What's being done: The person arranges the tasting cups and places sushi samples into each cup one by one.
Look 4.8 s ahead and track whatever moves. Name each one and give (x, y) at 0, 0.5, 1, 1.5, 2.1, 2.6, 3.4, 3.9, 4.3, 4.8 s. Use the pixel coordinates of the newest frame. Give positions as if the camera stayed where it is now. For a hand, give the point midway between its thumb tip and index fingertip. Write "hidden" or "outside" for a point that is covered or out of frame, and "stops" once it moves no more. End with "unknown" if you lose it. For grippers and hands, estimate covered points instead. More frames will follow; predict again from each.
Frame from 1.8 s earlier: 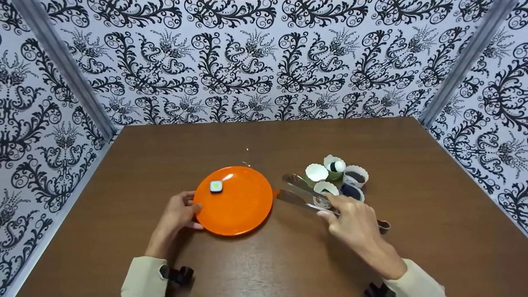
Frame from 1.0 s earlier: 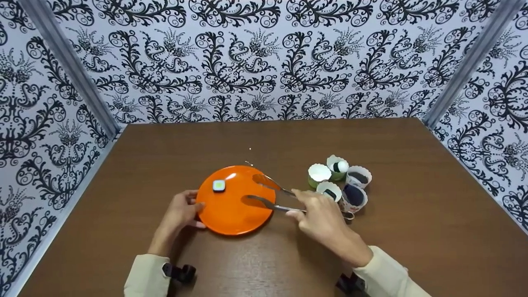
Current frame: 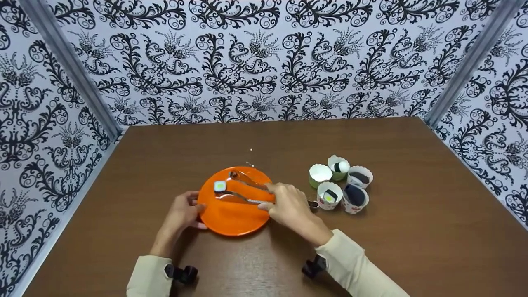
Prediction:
metal serving tongs: (261, 195) (254, 194) (251, 196) (250, 197) (250, 198) (250, 198) (258, 197) (263, 194) (269, 193) (280, 192)
square sushi roll piece with green center: (220, 186) (220, 186) (220, 186) (220, 186) (220, 184) (221, 184) (227, 184) (231, 180) (236, 177) (244, 174)
right hand: (262, 198) (254, 197) (252, 198) (253, 204) (253, 207) (252, 206) (259, 205) (263, 197) (268, 195) (279, 194)

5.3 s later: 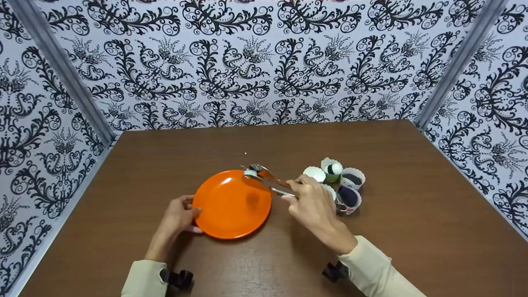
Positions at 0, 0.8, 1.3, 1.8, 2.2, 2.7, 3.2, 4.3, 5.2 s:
metal serving tongs: (289, 190) (320, 189) (343, 189) (356, 189) (354, 187) (353, 182) (353, 182) (356, 181) (388, 179)
square sushi roll piece with green center: (251, 173) (280, 170) (303, 167) (315, 168) (315, 169) (315, 169) (315, 173) (312, 177) (312, 177)
right hand: (286, 194) (317, 194) (337, 190) (350, 189) (348, 189) (351, 190) (351, 188) (351, 178) (386, 177)

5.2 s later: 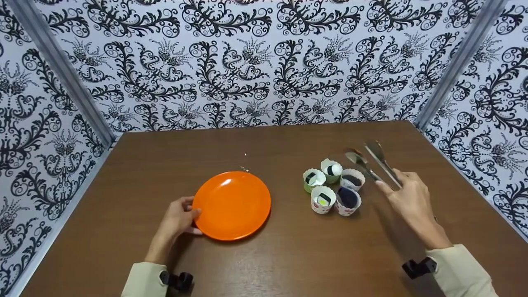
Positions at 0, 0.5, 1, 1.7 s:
metal serving tongs: (388, 180) (400, 185) stops
right hand: (386, 178) (398, 188) (406, 192) (405, 194)

